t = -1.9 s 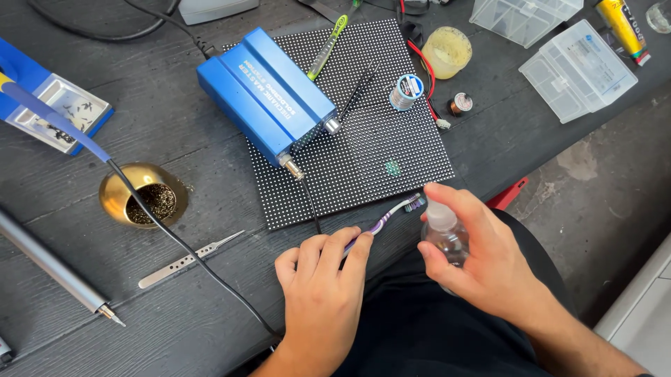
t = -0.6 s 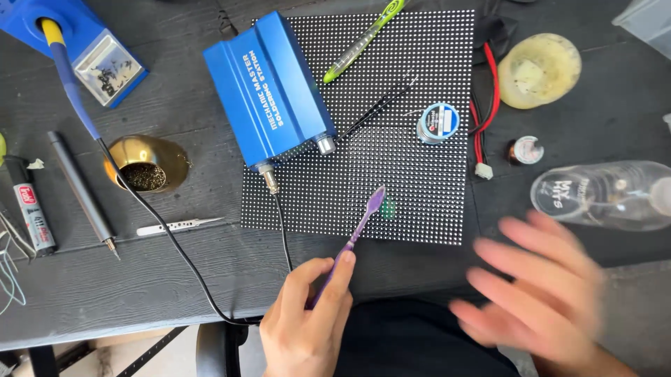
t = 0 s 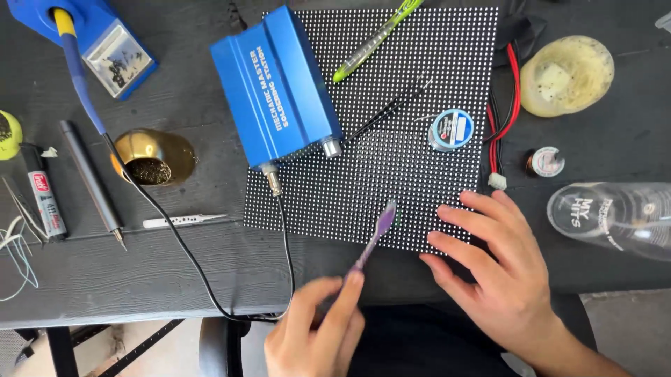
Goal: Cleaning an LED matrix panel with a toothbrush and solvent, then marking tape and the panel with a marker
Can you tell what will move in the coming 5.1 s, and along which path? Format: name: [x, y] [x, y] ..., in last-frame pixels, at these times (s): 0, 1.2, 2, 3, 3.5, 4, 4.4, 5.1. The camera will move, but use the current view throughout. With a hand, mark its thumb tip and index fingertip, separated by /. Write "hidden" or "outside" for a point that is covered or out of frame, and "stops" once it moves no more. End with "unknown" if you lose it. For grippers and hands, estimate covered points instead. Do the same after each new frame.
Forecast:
purple and white toothbrush: [362, 262] [375, 276] [373, 263] [347, 261] [341, 260] [359, 269] [352, 271] [335, 278]
left hand: [340, 289]/[357, 273] [346, 306]/[372, 285] [346, 301]/[369, 276] [330, 295]/[346, 272] [323, 294]/[340, 275] [335, 301]/[349, 281] [326, 302]/[344, 284] [326, 312]/[337, 293]

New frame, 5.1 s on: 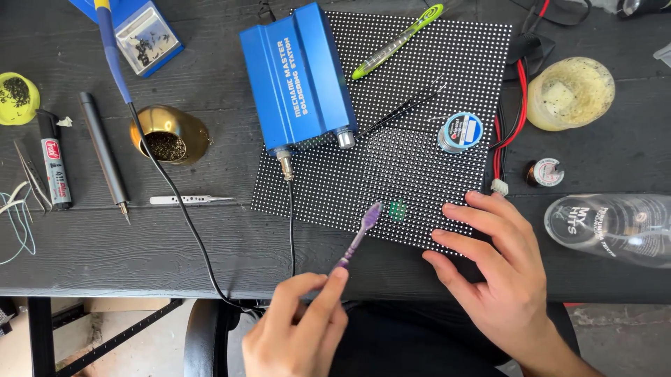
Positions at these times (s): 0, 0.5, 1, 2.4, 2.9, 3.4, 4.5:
purple and white toothbrush: [345, 260] [365, 252] [369, 249] hidden hidden hidden [141, 194]
left hand: [333, 292]/[347, 272] [346, 282]/[358, 262] [345, 280]/[356, 257] [137, 295]/[133, 299] unknown
right hand: [431, 251]/[438, 236] [431, 252]/[439, 239] [432, 253]/[438, 238] [409, 238]/[418, 225] [409, 237]/[422, 224] [406, 237]/[418, 224] [408, 290]/[400, 267]

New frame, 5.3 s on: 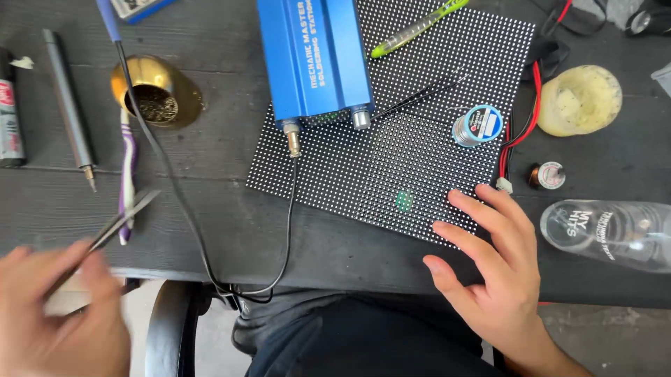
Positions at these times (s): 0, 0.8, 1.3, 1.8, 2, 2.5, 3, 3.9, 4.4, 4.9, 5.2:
silver perforated tweezers: [103, 241] [345, 244] [345, 239] [346, 234] [349, 233] [347, 230] [341, 229] [349, 228] [348, 227] [343, 227] [327, 234]
left hand: [93, 257]/[92, 246] [340, 238]/[328, 224] [356, 213]/[336, 215] [361, 210]/[341, 206] [362, 211]/[344, 206] [360, 210]/[342, 203] [353, 207]/[333, 204] [359, 207]/[344, 202] [358, 205]/[343, 202] [354, 206]/[339, 201] [340, 221]/[317, 212]
right hand: [431, 254]/[437, 227] [418, 250]/[430, 217] [421, 254]/[431, 219] stops

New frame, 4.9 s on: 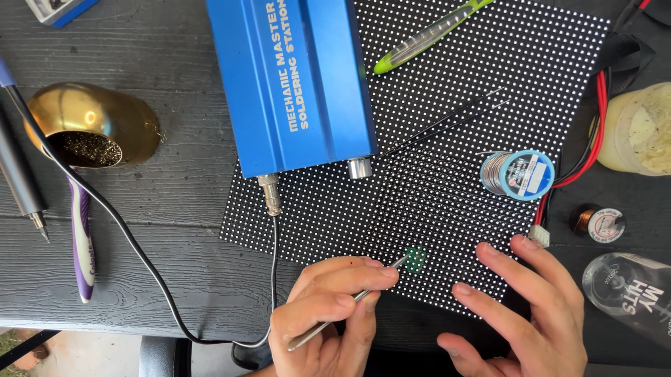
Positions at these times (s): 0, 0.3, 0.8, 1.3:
silver perforated tweezers: [350, 301] [328, 329] [221, 326] [121, 278]
left hand: [365, 296]/[343, 308] [345, 328]/[312, 334] [245, 355]/[184, 343] [153, 299]/[132, 303]
right hand: [446, 336]/[461, 288] [449, 347]/[462, 295] outside [482, 323]/[492, 297]

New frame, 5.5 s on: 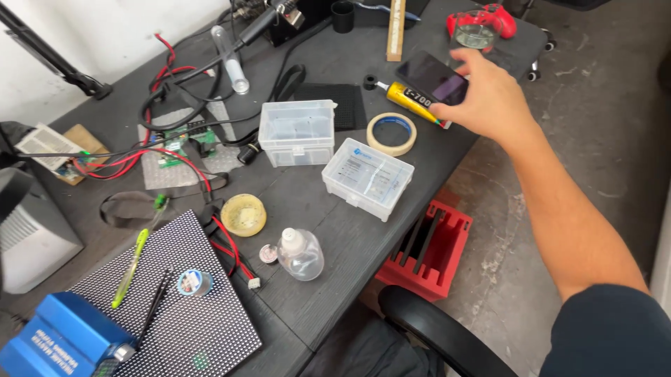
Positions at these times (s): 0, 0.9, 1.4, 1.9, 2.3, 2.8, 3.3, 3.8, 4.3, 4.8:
dark smartphone: [432, 79] [463, 99] hidden hidden hidden hidden hidden hidden hidden hidden
masking tape roll: [391, 133] [391, 133] [389, 109] [356, 272] outside outside outside outside outside outside
right hand: [435, 112]/[453, 57] [461, 113]/[459, 93] [406, 130]/[404, 120] unknown

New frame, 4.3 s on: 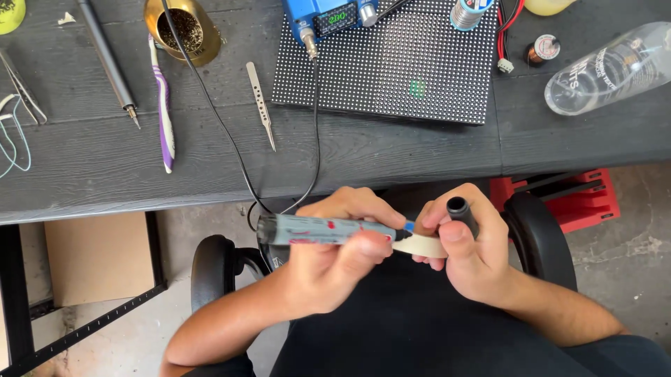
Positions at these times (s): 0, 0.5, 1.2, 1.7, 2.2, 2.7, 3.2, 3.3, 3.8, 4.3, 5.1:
grey 411 Plus marker: [327, 230] [377, 227] [405, 224] [412, 228] [417, 235] [425, 242] [429, 240] [432, 238] [430, 244] [416, 240] [390, 245]
black marker cap: [462, 215] [495, 195] [525, 192] [526, 193] [536, 195] [544, 200] [550, 201] [548, 202] [546, 201] [554, 203] [547, 203]
left hand: [377, 237]/[396, 223] [427, 242]/[407, 242] [428, 232]/[408, 240] [432, 232]/[413, 239] [438, 241]/[421, 243] [441, 247]/[422, 248] [443, 246]/[425, 248] [443, 244]/[423, 246] [444, 250]/[428, 250] [443, 250]/[431, 254] [401, 238]/[393, 241]
right hand: [452, 228]/[434, 223] [454, 224]/[436, 222] [460, 226]/[447, 225] [459, 226]/[449, 227] [460, 226]/[450, 227] [460, 226]/[452, 227] [460, 225]/[451, 227] [459, 226]/[450, 227] [460, 226]/[450, 227] [462, 228]/[452, 227] [466, 229]/[449, 223]

